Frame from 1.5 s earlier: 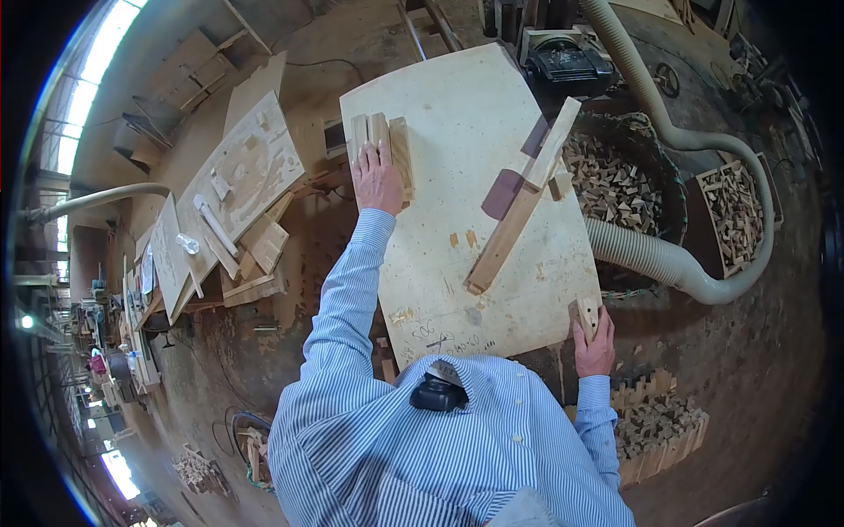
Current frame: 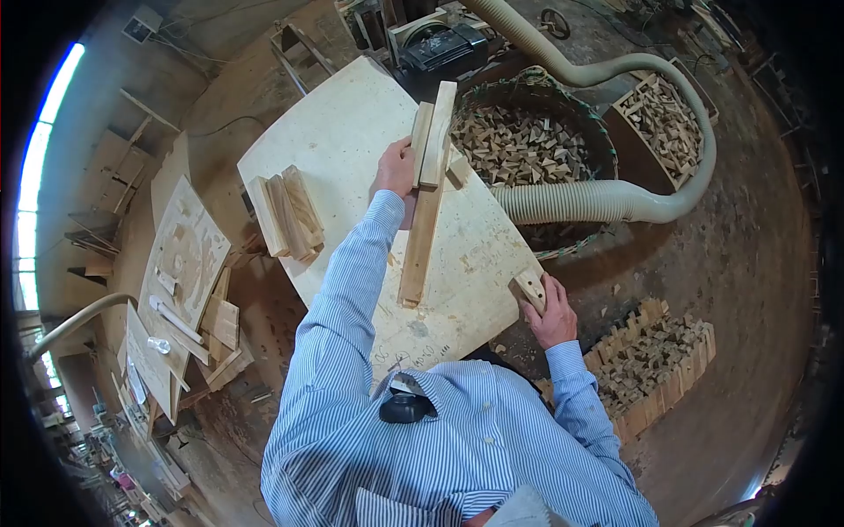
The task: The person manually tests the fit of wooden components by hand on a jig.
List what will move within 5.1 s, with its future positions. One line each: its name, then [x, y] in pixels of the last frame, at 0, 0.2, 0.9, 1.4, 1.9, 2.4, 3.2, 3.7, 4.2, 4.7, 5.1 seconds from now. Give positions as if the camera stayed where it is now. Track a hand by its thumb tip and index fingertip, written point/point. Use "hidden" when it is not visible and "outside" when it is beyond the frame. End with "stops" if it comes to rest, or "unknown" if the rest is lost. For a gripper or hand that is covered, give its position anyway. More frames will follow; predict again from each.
short pale wooden block: [419, 140] [412, 141] hidden hidden [387, 166] [413, 139] [407, 140] [389, 134] [403, 141] [417, 144] [422, 140]
left hand: [408, 148]/[408, 138] [399, 145]/[395, 135] [410, 156]/[419, 144] [410, 152]/[415, 131] [398, 194]/[383, 183] [417, 159]/[404, 151] [416, 186]/[415, 158] [408, 166]/[403, 144] [415, 172]/[402, 157] stops

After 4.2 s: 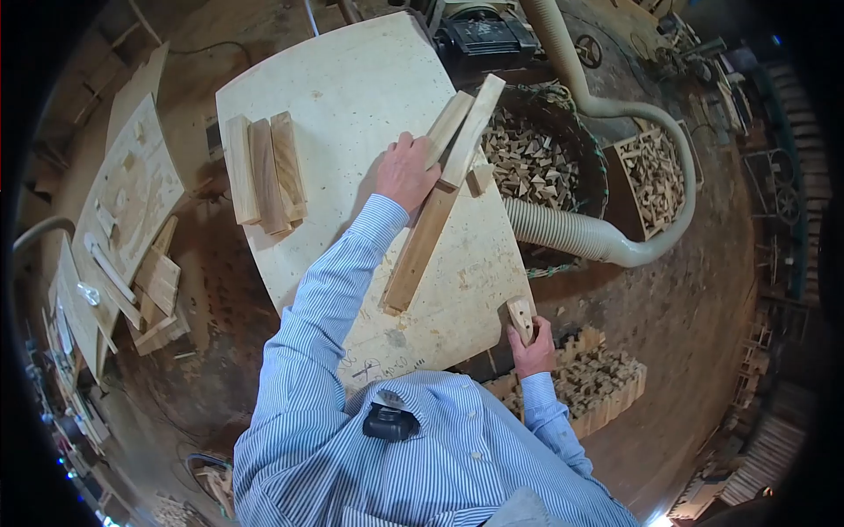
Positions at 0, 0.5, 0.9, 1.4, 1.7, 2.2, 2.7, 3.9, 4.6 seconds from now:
sliding plywood table with wooden jig and handle: [381, 208] [385, 212] [405, 214] [416, 218] [415, 213] [412, 217] [402, 220] [382, 209] [390, 208]
short pale wooden block: [444, 129] [448, 135] [447, 130] [443, 126] [443, 122] [446, 115] [447, 112] [444, 122] [446, 113]
left hand: [436, 164]/[424, 142] [434, 166]/[429, 146] [433, 163]/[423, 145] [432, 140]/[419, 124] [437, 133]/[428, 123] [439, 128]/[429, 116] [442, 122]/[432, 110] [430, 143]/[426, 126] [435, 143]/[424, 128]
right hand: [511, 328]/[533, 318] [513, 332]/[533, 314] [514, 330]/[535, 305] stops

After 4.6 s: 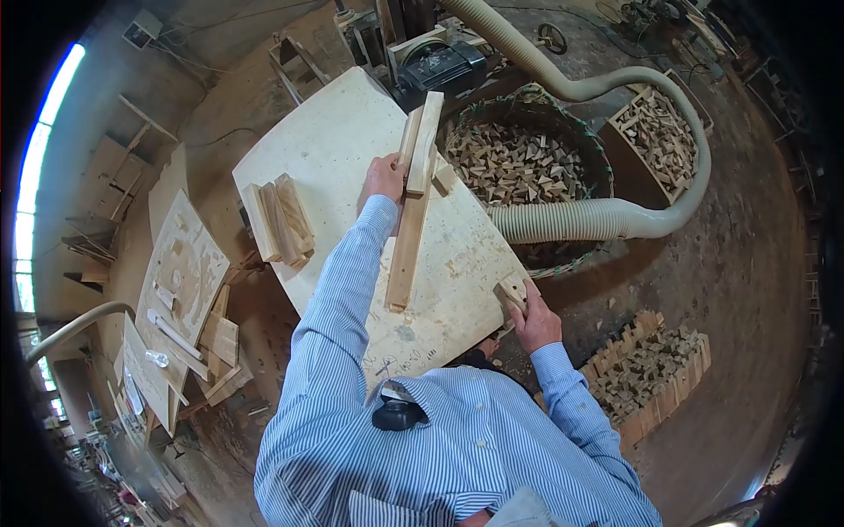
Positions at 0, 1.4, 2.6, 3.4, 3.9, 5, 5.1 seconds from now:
short pale wooden block: [409, 138] [399, 136] [400, 154] [405, 135] [404, 129] [396, 135] [397, 136]
left hand: [406, 165]/[397, 156] [399, 150]/[391, 139] [390, 172]/[382, 164] [403, 149]/[394, 140] [404, 140]/[394, 135] [400, 145]/[391, 137] [401, 147]/[392, 139]

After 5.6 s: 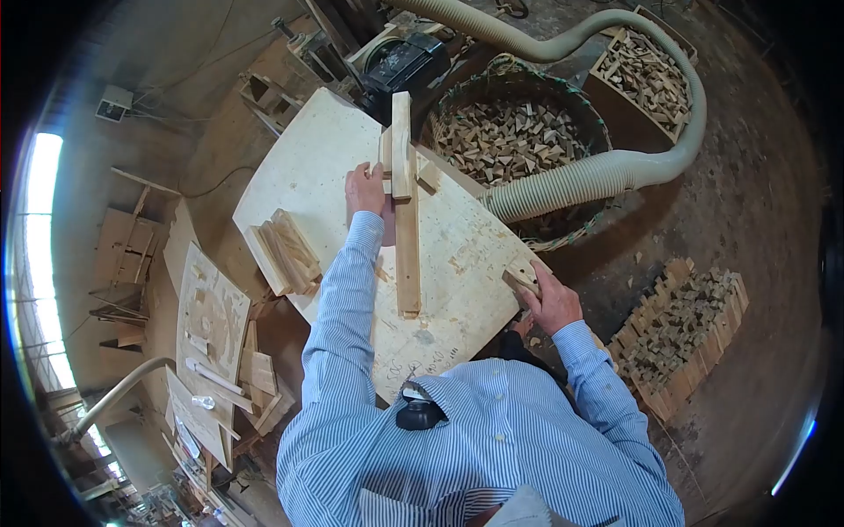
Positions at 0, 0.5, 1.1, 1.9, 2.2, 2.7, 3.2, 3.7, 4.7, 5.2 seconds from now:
short pale wooden block: [385, 153] [387, 132] [383, 127] [375, 130] [376, 131] [376, 137] [409, 177] [437, 147] [424, 151] [420, 151]
left hand: [378, 164]/[366, 162] [387, 146]/[385, 149] [382, 138]/[378, 141] [374, 134]/[371, 138] [377, 137]/[372, 140] [376, 143]/[366, 137] [399, 180]/[396, 176] [415, 189]/[401, 181] [438, 190]/[418, 164] [438, 186]/[415, 162]
right hand: [524, 291]/[536, 260] [524, 292]/[536, 259] [524, 290]/[536, 258] [524, 288]/[536, 257] [524, 288]/[537, 258] [524, 289]/[537, 258] [477, 255]/[474, 223] [437, 144]/[441, 129] [432, 150]/[442, 134] [567, 312]/[577, 291]

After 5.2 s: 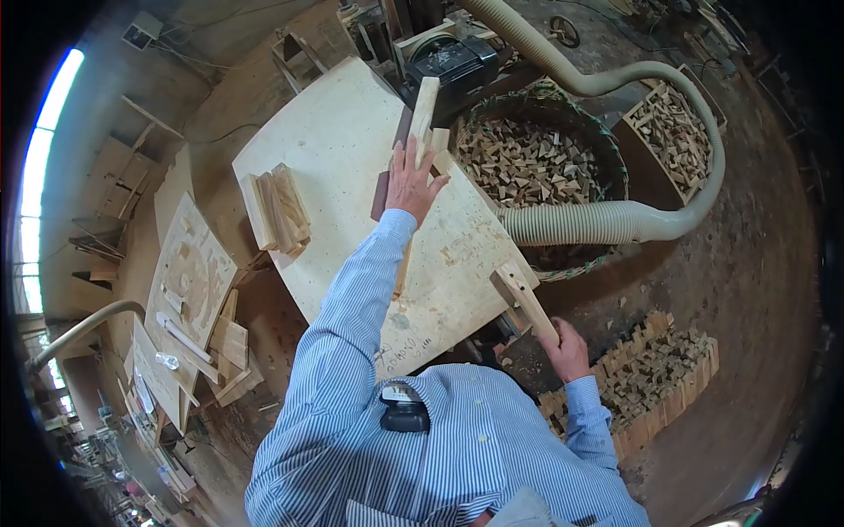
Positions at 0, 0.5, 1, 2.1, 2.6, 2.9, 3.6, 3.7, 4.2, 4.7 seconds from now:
sliding plywood table with wooden jig and handle: [381, 215] [387, 214] [387, 215] [382, 227] [384, 228] [379, 224] [376, 234] [376, 234] [376, 224] [378, 223]
short pale wooden block: [257, 212] [257, 212] [257, 212] [257, 212] [257, 212] [257, 212] [262, 207] [259, 198] [392, 142] [404, 140]
left hand: [447, 177]/[430, 150] [444, 174]/[427, 147] [444, 172]/[427, 145] [453, 172]/[439, 145] [458, 187]/[448, 156] [377, 240]/[362, 219] [271, 218]/[252, 215] [272, 215]/[252, 208] [390, 168]/[378, 149] [400, 156]/[393, 144]
right hand: [545, 329]/[559, 310] [535, 326]/[548, 320] [537, 320]/[550, 317] [538, 330]/[551, 327] stops

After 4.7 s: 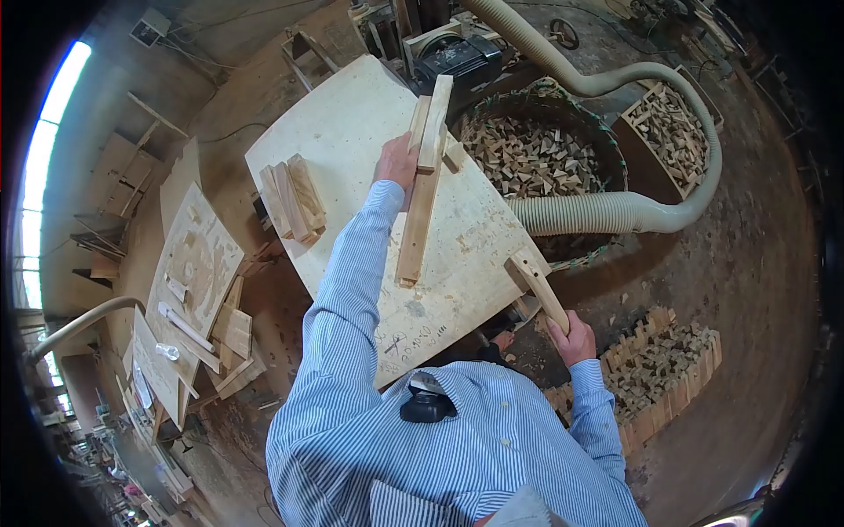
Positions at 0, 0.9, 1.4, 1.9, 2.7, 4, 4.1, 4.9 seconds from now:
sliding plywood table with wooden jig and handle: [389, 211] [390, 197] [371, 182] [367, 169] [393, 216] [376, 184] stops
short pale wooden block: [418, 128] [411, 116] [396, 103] [393, 96] [419, 139] [404, 97] [401, 96] [395, 97]
left hand: [415, 144]/[407, 131] [410, 127]/[402, 115] [395, 111]/[387, 103] [394, 104]/[385, 99] [410, 159]/[400, 147] [401, 109]/[393, 105] [399, 106]/[390, 103] [395, 104]/[388, 101]
right hand: [550, 320]/[561, 318] [545, 310]/[557, 304] [528, 287]/[540, 281] [524, 275]/[536, 275] [552, 331]/[564, 330] [535, 295]/[546, 293] [532, 291]/[543, 289] [529, 286]/[542, 287]

